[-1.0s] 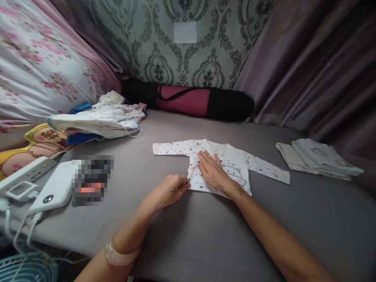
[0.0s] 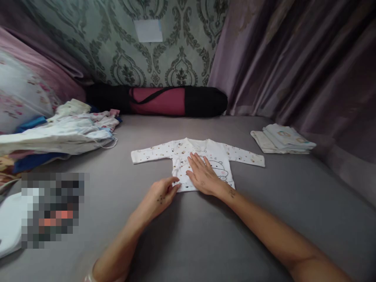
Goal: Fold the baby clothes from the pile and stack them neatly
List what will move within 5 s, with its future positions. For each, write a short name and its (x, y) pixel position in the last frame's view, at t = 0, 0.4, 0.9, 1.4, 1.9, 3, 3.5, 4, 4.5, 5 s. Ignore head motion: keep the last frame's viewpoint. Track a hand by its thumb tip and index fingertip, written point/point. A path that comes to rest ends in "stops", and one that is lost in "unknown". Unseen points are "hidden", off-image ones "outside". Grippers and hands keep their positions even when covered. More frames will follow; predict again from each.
left hand: (179, 185)/(180, 184) (179, 180)/(179, 185) (179, 181)/(179, 186) (182, 188)/(183, 193) (182, 188)/(183, 193) (216, 155)/(218, 156) (222, 151)/(225, 146) (228, 155)/(225, 146) (230, 157)/(225, 146) (204, 149)/(201, 144)
right hand: (186, 172)/(186, 158) (197, 161)/(192, 156) (195, 149)/(195, 150) (198, 148)/(197, 145) (199, 149)/(197, 151) (263, 156)/(261, 159) (261, 155)/(261, 155) (266, 141)/(262, 139) (239, 132)/(235, 130) (220, 133)/(217, 133)

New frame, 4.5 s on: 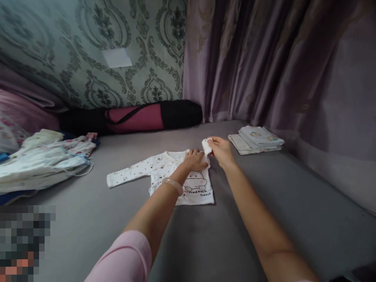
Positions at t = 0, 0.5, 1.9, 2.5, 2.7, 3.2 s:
left hand: (208, 164)/(204, 154) (179, 161)/(178, 156) (168, 162)/(168, 157) (166, 158)/(167, 157) (165, 160)/(166, 158) (151, 163)/(152, 160)
right hand: (208, 140)/(206, 138) (194, 142)/(192, 143) (206, 146)/(202, 143) (198, 154)/(197, 151) (198, 154)/(197, 151) (175, 164)/(175, 156)

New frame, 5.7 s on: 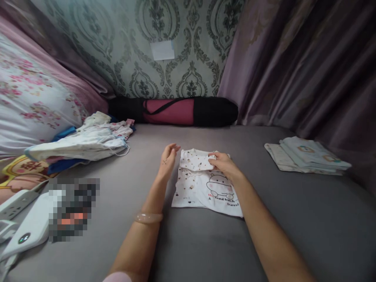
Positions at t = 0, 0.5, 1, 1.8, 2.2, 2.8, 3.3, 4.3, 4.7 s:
left hand: (177, 148)/(178, 145) (188, 163)/(191, 155) (187, 164)/(190, 157) (198, 164)/(196, 156) (199, 165)/(195, 155) (198, 164)/(191, 155) (205, 166)/(199, 157) (200, 188)/(202, 173) (181, 213)/(190, 198)
right hand: (208, 160)/(206, 155) (217, 159)/(215, 152) (223, 161)/(220, 155) (201, 167)/(202, 156) (208, 166)/(212, 156) (210, 166)/(212, 157) (214, 166)/(220, 156) (214, 188)/(209, 174) (233, 224)/(223, 205)

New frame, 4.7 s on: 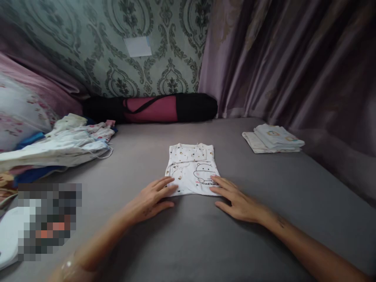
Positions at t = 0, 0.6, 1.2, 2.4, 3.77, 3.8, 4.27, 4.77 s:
white patterned long-sleeve baby shirt: (192, 169) (192, 169) (192, 168) (193, 152) stops
left hand: (171, 201)/(178, 187) (164, 198)/(171, 198) (162, 194)/(173, 189) (173, 143)/(175, 141) (170, 153)/(167, 156) (170, 154)/(167, 158) (174, 158)/(170, 161) (175, 154)/(174, 159)
right hand: (218, 202)/(209, 188) (226, 195)/(217, 197) (227, 192)/(216, 188) (213, 142)/(212, 140) (221, 154)/(219, 157) (220, 156)/(218, 158) (211, 159)/(213, 161) (210, 158)/(210, 159)

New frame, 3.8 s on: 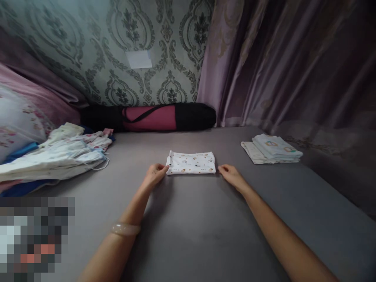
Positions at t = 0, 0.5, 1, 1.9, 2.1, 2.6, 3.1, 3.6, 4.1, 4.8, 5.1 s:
white patterned long-sleeve baby shirt: (191, 163) (191, 162) (191, 163) (191, 184) stops
left hand: (169, 165)/(166, 168) (173, 169)/(169, 172) (174, 165)/(173, 170) (166, 171)/(164, 177) (163, 174)/(162, 175) (160, 168)/(159, 172) (184, 181)/(181, 172) (179, 181)/(175, 172) (164, 184)/(170, 172) (149, 180)/(155, 170) (147, 178)/(152, 171)
right hand: (219, 166)/(217, 169) (211, 170)/(212, 172) (209, 169)/(209, 170) (212, 172)/(214, 174) (212, 171)/(215, 170) (219, 167)/(220, 168) (186, 185)/(186, 173) (200, 181)/(202, 169) (198, 182)/(199, 170) (177, 185)/(178, 174) (158, 184)/(161, 171)

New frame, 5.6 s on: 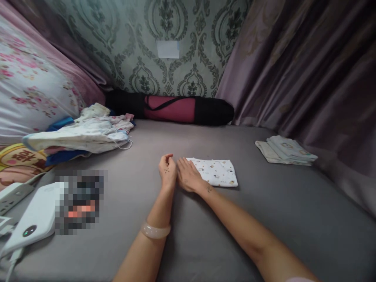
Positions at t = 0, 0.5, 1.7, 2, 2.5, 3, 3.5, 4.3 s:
left hand: (170, 158)/(173, 156) (179, 158)/(182, 155) (207, 174)/(201, 164) (207, 175)/(195, 162) (194, 167)/(190, 161) (185, 161)/(185, 156) (173, 157)/(176, 155) (178, 156)/(179, 155)
right hand: (177, 171)/(178, 160) (192, 170)/(191, 158) (218, 174)/(216, 163) (218, 174)/(217, 163) (220, 172)/(218, 162) (209, 172)/(207, 161) (192, 171)/(192, 160) (193, 161)/(190, 154)

